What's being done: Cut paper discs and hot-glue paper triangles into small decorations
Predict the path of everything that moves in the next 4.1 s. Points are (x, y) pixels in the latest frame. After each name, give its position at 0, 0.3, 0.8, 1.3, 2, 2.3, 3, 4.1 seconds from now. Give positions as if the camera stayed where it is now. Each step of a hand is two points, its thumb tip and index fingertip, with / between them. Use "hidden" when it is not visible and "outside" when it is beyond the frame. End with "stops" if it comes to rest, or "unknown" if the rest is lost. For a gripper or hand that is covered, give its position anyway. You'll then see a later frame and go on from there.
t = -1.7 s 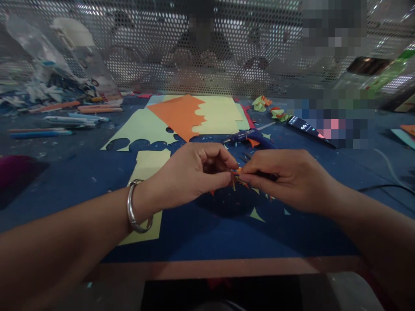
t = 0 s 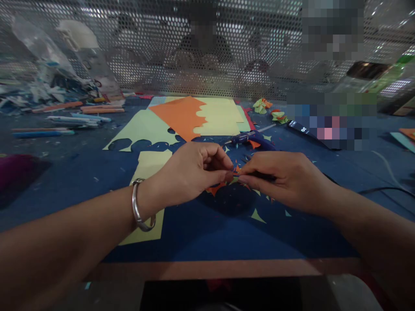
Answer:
tiny yellow paper strip: (235, 178) (234, 177) (233, 177) (232, 178) (232, 177) (230, 177) (225, 165) (227, 166)
left hand: (235, 176)/(230, 172) (233, 176)/(229, 171) (230, 177)/(227, 168) (231, 182)/(227, 169) (229, 177)/(229, 167) (224, 178)/(227, 173) (226, 169)/(223, 164) (225, 167)/(224, 167)
right hand: (243, 179)/(242, 183) (244, 178)/(243, 183) (243, 178)/(241, 182) (242, 180)/(240, 184) (242, 180)/(240, 184) (240, 181)/(237, 183) (248, 175)/(247, 180) (249, 174)/(249, 179)

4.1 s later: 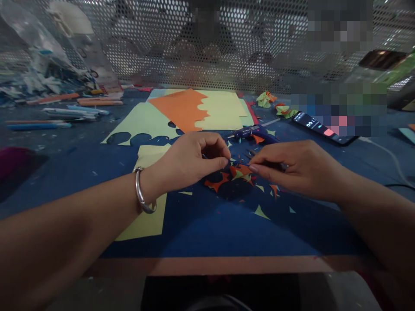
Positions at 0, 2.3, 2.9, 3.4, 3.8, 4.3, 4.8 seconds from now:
thin blue paintbrush: (276, 166) (314, 132) (316, 135) (309, 139) (312, 141) (310, 143) (315, 145)
tiny yellow paper strip: (231, 161) (228, 151) (230, 153) (226, 155) (226, 157) (226, 159) (230, 155)
left hand: (229, 162)/(228, 162) (228, 148)/(221, 146) (228, 150)/(224, 145) (219, 162)/(222, 160) (222, 174)/(221, 171) (224, 162)/(221, 164) (232, 156)/(226, 151)
right hand: (254, 169)/(253, 175) (305, 142)/(308, 122) (300, 147)/(305, 125) (295, 150)/(293, 131) (290, 153)/(284, 147) (288, 154)/(282, 142) (299, 151)/(286, 148)

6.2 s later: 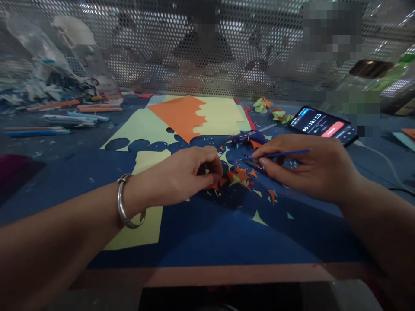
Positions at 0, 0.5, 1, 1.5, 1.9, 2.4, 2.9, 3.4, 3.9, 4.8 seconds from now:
thin blue paintbrush: (276, 155) (275, 185) (259, 188) stops
left hand: (214, 178)/(219, 180) (212, 193)/(215, 193) (215, 191)/(215, 193) (211, 180)/(217, 182) (221, 183)/(223, 183) (220, 183)/(219, 186) (217, 184)/(217, 184) (218, 182)/(215, 184) (223, 173)/(228, 173) (223, 168)/(224, 167)
right hand: (262, 163)/(254, 160) (260, 179)/(253, 181) (259, 181)/(248, 185) unknown

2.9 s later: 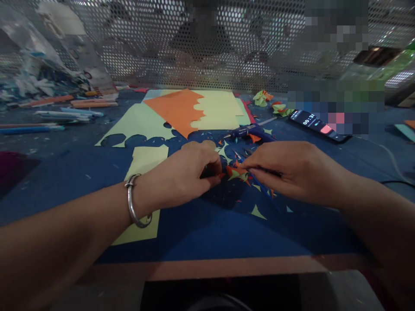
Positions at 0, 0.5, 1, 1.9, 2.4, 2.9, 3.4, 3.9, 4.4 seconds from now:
thin blue paintbrush: (258, 181) (258, 181) (258, 181) (258, 181) (258, 181) (258, 181) (258, 181) (258, 181) (251, 154)
tiny yellow paper strip: hidden hidden (229, 166) (223, 162) (225, 160) (225, 161) (223, 159) (219, 154) (220, 155)
left hand: (216, 179)/(216, 179) (217, 177)/(214, 179) (221, 168)/(226, 167) (222, 162)/(222, 161) (220, 158)/(222, 156) (221, 160)/(225, 156) (221, 156)/(223, 153) (220, 160)/(221, 152) (221, 160)/(221, 152)
right hand: (253, 171)/(241, 172) (251, 174)/(239, 174) (249, 168)/(239, 167) (253, 176)/(252, 181) (259, 184)/(255, 188) (263, 185)/(258, 192) (260, 176)/(258, 180) (267, 177)/(265, 177) (260, 169)/(252, 160)

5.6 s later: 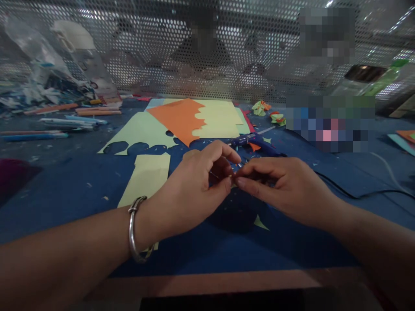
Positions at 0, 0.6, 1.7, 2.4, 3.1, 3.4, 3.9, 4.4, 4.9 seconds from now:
tiny yellow paper strip: (234, 179) (238, 177) (239, 169) (234, 174) (235, 177) (236, 177) (236, 176) (235, 170) (234, 170)
left hand: (231, 179)/(237, 166) (237, 180)/(235, 163) (237, 170)/(231, 149) (239, 176)/(232, 157) (236, 178)/(232, 158) (238, 178)/(231, 159) (242, 179)/(233, 161) (236, 174)/(229, 150) (234, 175)/(228, 151)
right hand: (237, 182)/(240, 190) (238, 180)/(241, 189) (239, 176)/(240, 184) (240, 179)/(234, 176) (243, 180)/(236, 181) (244, 180)/(237, 180) (242, 179)/(235, 177) (242, 178)/(235, 173) (241, 179)/(237, 177)

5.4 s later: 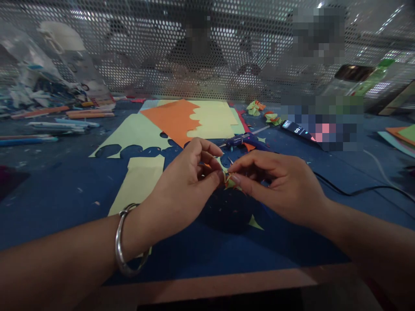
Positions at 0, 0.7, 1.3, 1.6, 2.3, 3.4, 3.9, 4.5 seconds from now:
tiny yellow paper strip: (226, 173) (215, 167) (200, 158) hidden hidden (233, 167) (228, 168) (226, 170)
left hand: (224, 174)/(219, 157) (217, 173)/(207, 150) (195, 165)/(200, 158) (213, 171)/(219, 166) (217, 172)/(222, 176) (220, 171)/(226, 173) (220, 168)/(223, 166) (217, 171)/(225, 170)
right hand: (235, 179)/(231, 178) (237, 175)/(233, 172) (249, 163)/(246, 166) (248, 163)/(249, 169) (246, 165)/(245, 171) (242, 164)/(239, 165) (238, 167)/(235, 172) (235, 172)/(235, 177)

